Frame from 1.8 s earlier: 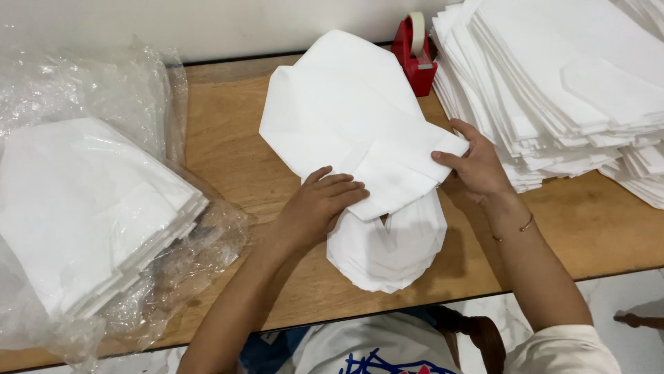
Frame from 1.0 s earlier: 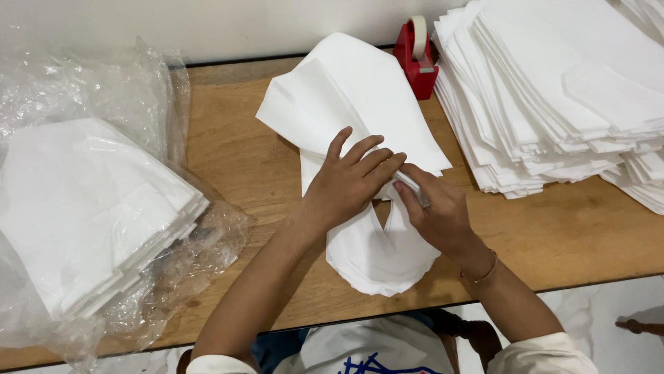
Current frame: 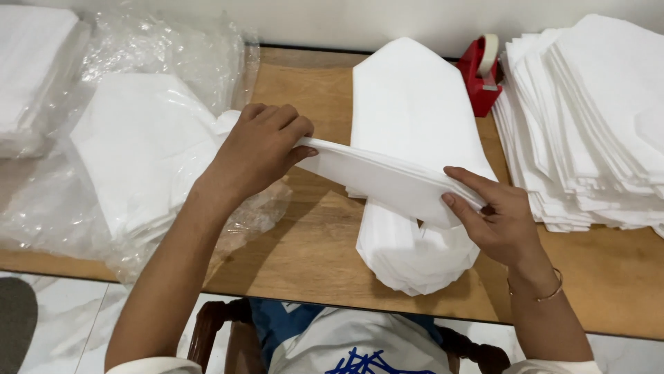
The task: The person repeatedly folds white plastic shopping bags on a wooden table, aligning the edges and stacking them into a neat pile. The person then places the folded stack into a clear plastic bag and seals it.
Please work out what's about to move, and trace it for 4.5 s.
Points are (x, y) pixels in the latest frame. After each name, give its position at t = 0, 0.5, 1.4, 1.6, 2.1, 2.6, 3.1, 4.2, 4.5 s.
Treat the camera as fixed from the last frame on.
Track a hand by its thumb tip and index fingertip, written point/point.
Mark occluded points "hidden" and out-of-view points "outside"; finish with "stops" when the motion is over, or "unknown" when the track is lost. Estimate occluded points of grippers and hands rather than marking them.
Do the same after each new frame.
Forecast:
bunch of white shopping bags: (392, 182) (308, 179) (306, 257) (305, 271) (188, 237) (124, 164) (154, 186) (146, 151) (143, 150)
clear plastic bag with stacked white bags: (156, 166) (156, 166) (154, 162) (152, 163) (156, 168) (143, 169) (149, 173) (107, 178) (112, 177)
left hand: (307, 152)/(305, 137) (222, 222)/(208, 200) (109, 187)/(125, 162) (112, 179)/(137, 143) (108, 186)/(139, 142) (137, 195)/(149, 187) (163, 215)/(174, 203) (198, 262)/(191, 235) (156, 254)/(124, 220)
right hand: (452, 198)/(448, 174) (412, 226)/(406, 199) unknown

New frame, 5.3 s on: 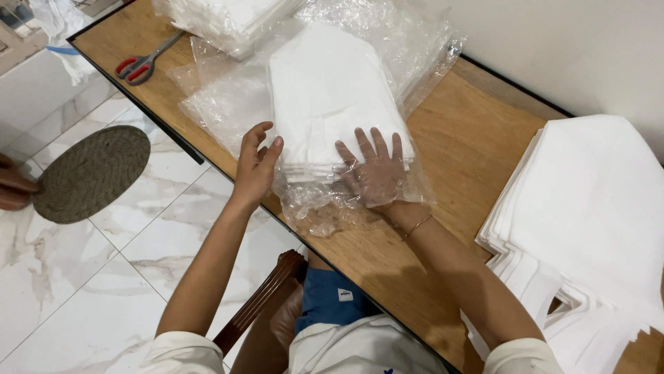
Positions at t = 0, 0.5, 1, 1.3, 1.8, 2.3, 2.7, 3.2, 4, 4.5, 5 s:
bunch of white shopping bags: (334, 102) (335, 100) (335, 98) (335, 98) (333, 100) (335, 99) (336, 98) (338, 102) (363, 96) (364, 93) (368, 93)
clear plastic bag with stacked white bags: (337, 119) (338, 119) (338, 116) (338, 116) (336, 118) (337, 118) (340, 117) (341, 121) (364, 115) (365, 111) (370, 112)
left hand: (280, 139)/(271, 125) (281, 138)/(269, 122) (279, 139)/(264, 122) (267, 136)/(260, 124) (280, 140)/(268, 127) (279, 121)/(267, 111) (280, 96)/(261, 93) (301, 90)/(273, 87) (326, 93)/(299, 81) (367, 218)/(372, 157) (364, 160)/(367, 157)
right hand: (340, 175)/(339, 144) (347, 163)/(338, 131) (348, 218)/(336, 178) (488, 114)/(447, 111) (425, 118)/(387, 119) (423, 108)/(386, 108) (423, 99)/(399, 105) (388, 119)/(394, 116) (420, 117)/(425, 115) (423, 119)/(429, 107) (371, 222)/(366, 205)

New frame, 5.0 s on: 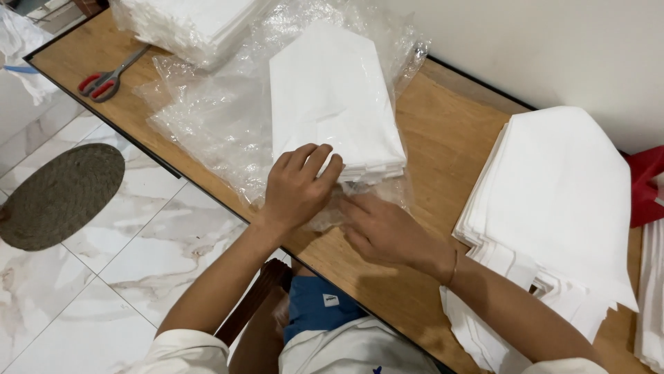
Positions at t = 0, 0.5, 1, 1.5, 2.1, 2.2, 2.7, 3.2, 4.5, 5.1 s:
left hand: (334, 164)/(337, 161) (289, 120)/(274, 89) (276, 68)/(261, 71) (275, 64)/(256, 74) (271, 77)/(254, 85) (274, 89)/(255, 89) (365, 254)/(366, 236) (393, 202)/(385, 163) (386, 88)/(378, 67) (303, 224)/(288, 219)
right hand: (345, 225)/(340, 209) (424, 101)/(423, 108) (377, 74)/(381, 69) (381, 81)/(385, 81) (386, 85)/(388, 91) (391, 91)/(394, 92) (389, 191)/(388, 166) (398, 161)/(399, 156) (392, 172)/(387, 163) (401, 191)/(406, 151)

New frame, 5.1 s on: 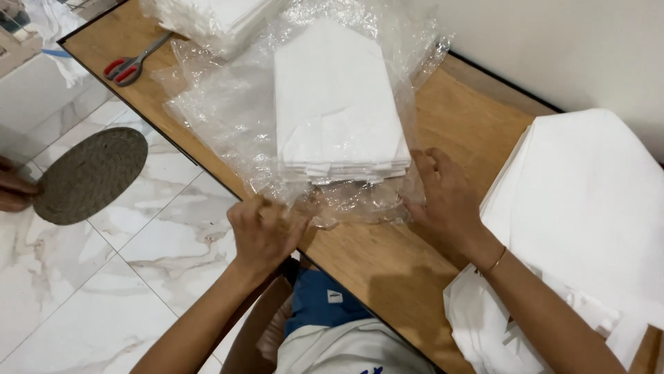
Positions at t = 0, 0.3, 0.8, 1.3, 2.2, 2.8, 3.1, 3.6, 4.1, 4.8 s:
left hand: (304, 216)/(288, 210) (272, 194)/(273, 175) (271, 203)/(266, 180) (260, 203)/(273, 187) (266, 211)/(275, 189) (347, 237)/(350, 224) (352, 221)/(359, 189) (385, 216)/(372, 196) (368, 195)/(369, 203) (358, 194)/(362, 204)
right hand: (406, 190)/(414, 149) (416, 190)/(420, 153) (361, 236)/(362, 229) (348, 195)/(327, 160) (341, 194)/(334, 158) (333, 202)/(323, 157) (326, 237)/(323, 198) (398, 202)/(402, 192) (408, 199)/(406, 202) (403, 202)/(406, 208)

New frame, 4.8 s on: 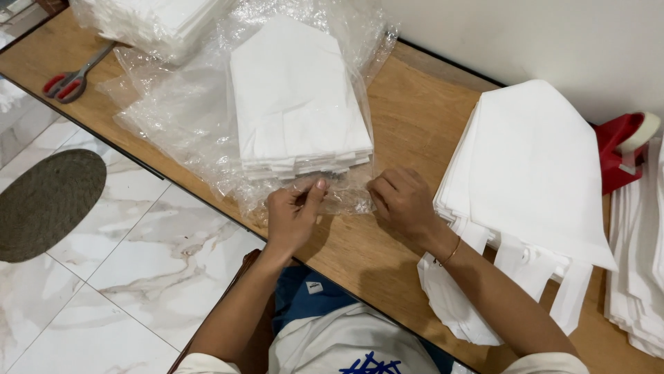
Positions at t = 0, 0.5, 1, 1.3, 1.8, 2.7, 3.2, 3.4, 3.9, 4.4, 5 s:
bunch of white shopping bags: (536, 171) (536, 171) (536, 171) (536, 171) (536, 171) (536, 171) (536, 171) (551, 175) (558, 170) (556, 163) (558, 159)
left hand: (324, 180)/(330, 190) (325, 199)/(318, 186) (319, 189)/(327, 182) (321, 182)/(318, 175) (331, 206)/(308, 175) (333, 243)/(261, 202) (499, 231)/(504, 194) (515, 204)/(503, 168) (510, 210)/(496, 174) (480, 206)/(496, 179) (476, 191)/(494, 188)
right hand: (370, 184)/(374, 190) (362, 189)/(364, 182) (333, 187)/(327, 177) (332, 185)/(326, 178) (332, 187)/(327, 180) (345, 218)/(337, 185) (602, 224)/(621, 211) (608, 230)/(627, 224) (610, 239)/(620, 229) (623, 254)/(641, 238) (573, 240)/(615, 231)

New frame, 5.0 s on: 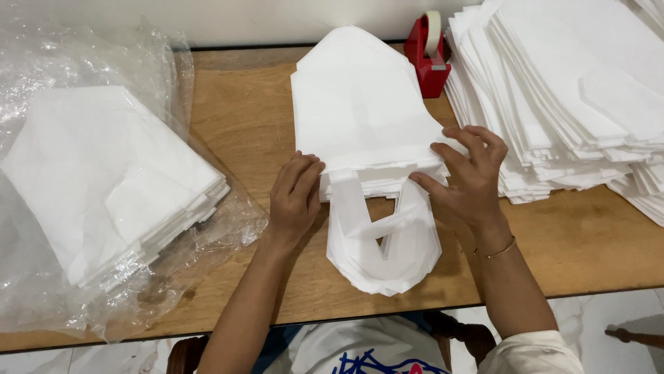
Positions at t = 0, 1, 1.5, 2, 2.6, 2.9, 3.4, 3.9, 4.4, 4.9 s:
bunch of white shopping bags: (361, 106) (362, 111) (361, 113) (406, 94) (369, 135) (358, 143) (352, 140) (332, 155) (346, 162) (341, 174)
left hand: (317, 173)/(325, 163) (331, 172)/(329, 177) (329, 182)/(332, 179) (352, 196)/(327, 186) (373, 205)/(385, 197) (373, 209)/(385, 205) (363, 202)/(381, 203) (377, 183)/(385, 176) (347, 168)/(347, 150) (317, 171)/(315, 161)
right hand: (411, 169)/(432, 145) (422, 168)/(423, 162) (413, 176)/(405, 168) (443, 161)/(455, 153) (414, 163)/(427, 152) (460, 134)/(469, 130) (431, 161)/(437, 135) (398, 213)/(390, 189) (427, 179)/(425, 168) (435, 188)/(433, 168)

